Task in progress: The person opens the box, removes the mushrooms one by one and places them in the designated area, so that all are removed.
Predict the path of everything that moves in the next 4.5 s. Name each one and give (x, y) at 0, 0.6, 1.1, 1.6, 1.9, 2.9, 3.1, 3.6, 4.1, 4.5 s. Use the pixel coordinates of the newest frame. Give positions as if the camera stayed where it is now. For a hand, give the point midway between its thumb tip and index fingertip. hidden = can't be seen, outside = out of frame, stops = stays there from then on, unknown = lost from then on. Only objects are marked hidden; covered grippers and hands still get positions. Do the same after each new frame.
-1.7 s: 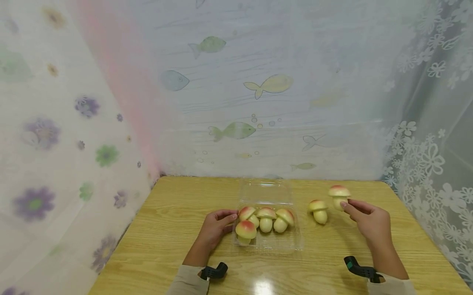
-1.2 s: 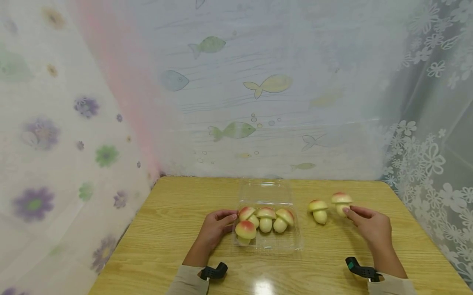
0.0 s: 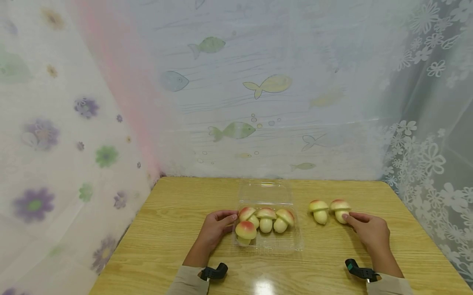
yellow toy mushroom with red-tipped cap: (246, 233) (246, 233) (246, 233) (246, 233) (246, 233) (246, 233) (246, 233) (253, 237) stops
right hand: (344, 213) (344, 213) (347, 213) (341, 207) (323, 205) (279, 218) (272, 223) (259, 241) (263, 243) (258, 241)

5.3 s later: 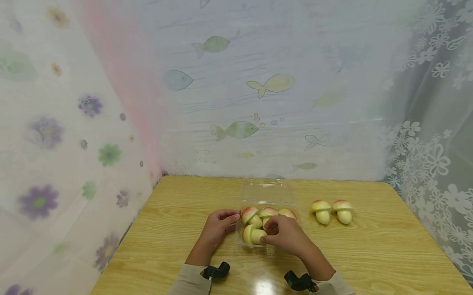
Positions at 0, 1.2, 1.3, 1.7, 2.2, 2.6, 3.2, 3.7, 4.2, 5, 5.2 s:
yellow toy mushroom with red-tipped cap: (253, 236) (255, 234) (256, 231) (261, 220) (278, 208) (305, 196) (333, 192) (360, 195) (364, 205) (362, 212) (362, 213)
right hand: (259, 235) (261, 232) (261, 229) (264, 222) (282, 214) (307, 204) (337, 198) (360, 203) (367, 211) (365, 219) (365, 218)

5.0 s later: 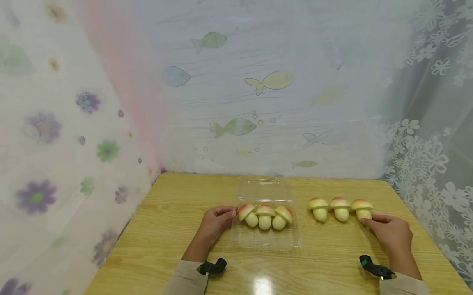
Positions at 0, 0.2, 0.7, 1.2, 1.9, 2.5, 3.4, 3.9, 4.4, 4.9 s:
right hand: (363, 217) (364, 217) (365, 216) (366, 215) (358, 203) (324, 200) (282, 216) (278, 228) (278, 226) (282, 225)

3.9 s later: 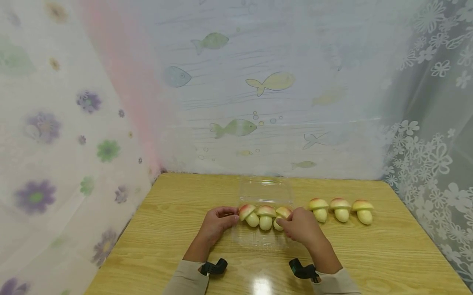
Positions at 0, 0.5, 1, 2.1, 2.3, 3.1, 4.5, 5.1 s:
yellow toy mushroom with red-tipped cap: (282, 217) (283, 215) (284, 214) (284, 209) (282, 208) (297, 205) (330, 228) (329, 231)
right hand: (280, 228) (279, 226) (283, 225) (284, 215) (284, 213) (299, 210) (331, 238) (330, 241)

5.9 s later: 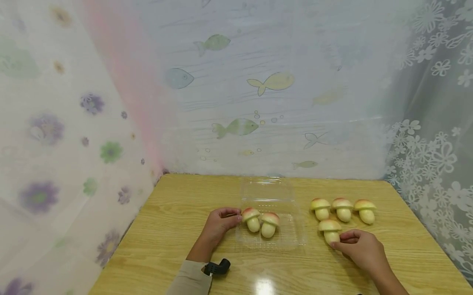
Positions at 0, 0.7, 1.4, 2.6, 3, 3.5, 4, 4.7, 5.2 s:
right hand: (331, 240) (330, 239) (324, 238) (331, 237) (330, 237) (332, 238) (332, 234) (333, 235) (314, 229)

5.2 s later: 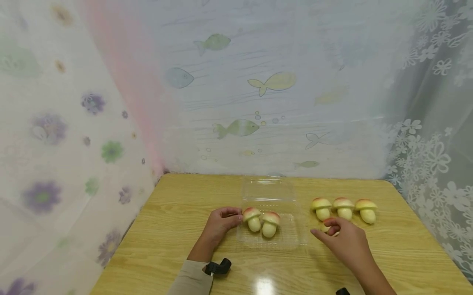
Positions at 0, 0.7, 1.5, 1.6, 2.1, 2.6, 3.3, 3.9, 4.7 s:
yellow toy mushroom with red-tipped cap: (271, 225) (271, 225) (271, 217) (272, 217) (270, 216) (271, 216) (281, 207) (311, 203) (369, 212)
right hand: (315, 228) (275, 228) (270, 225) (270, 226) (273, 225) (271, 226) (281, 212) (312, 207) (368, 217)

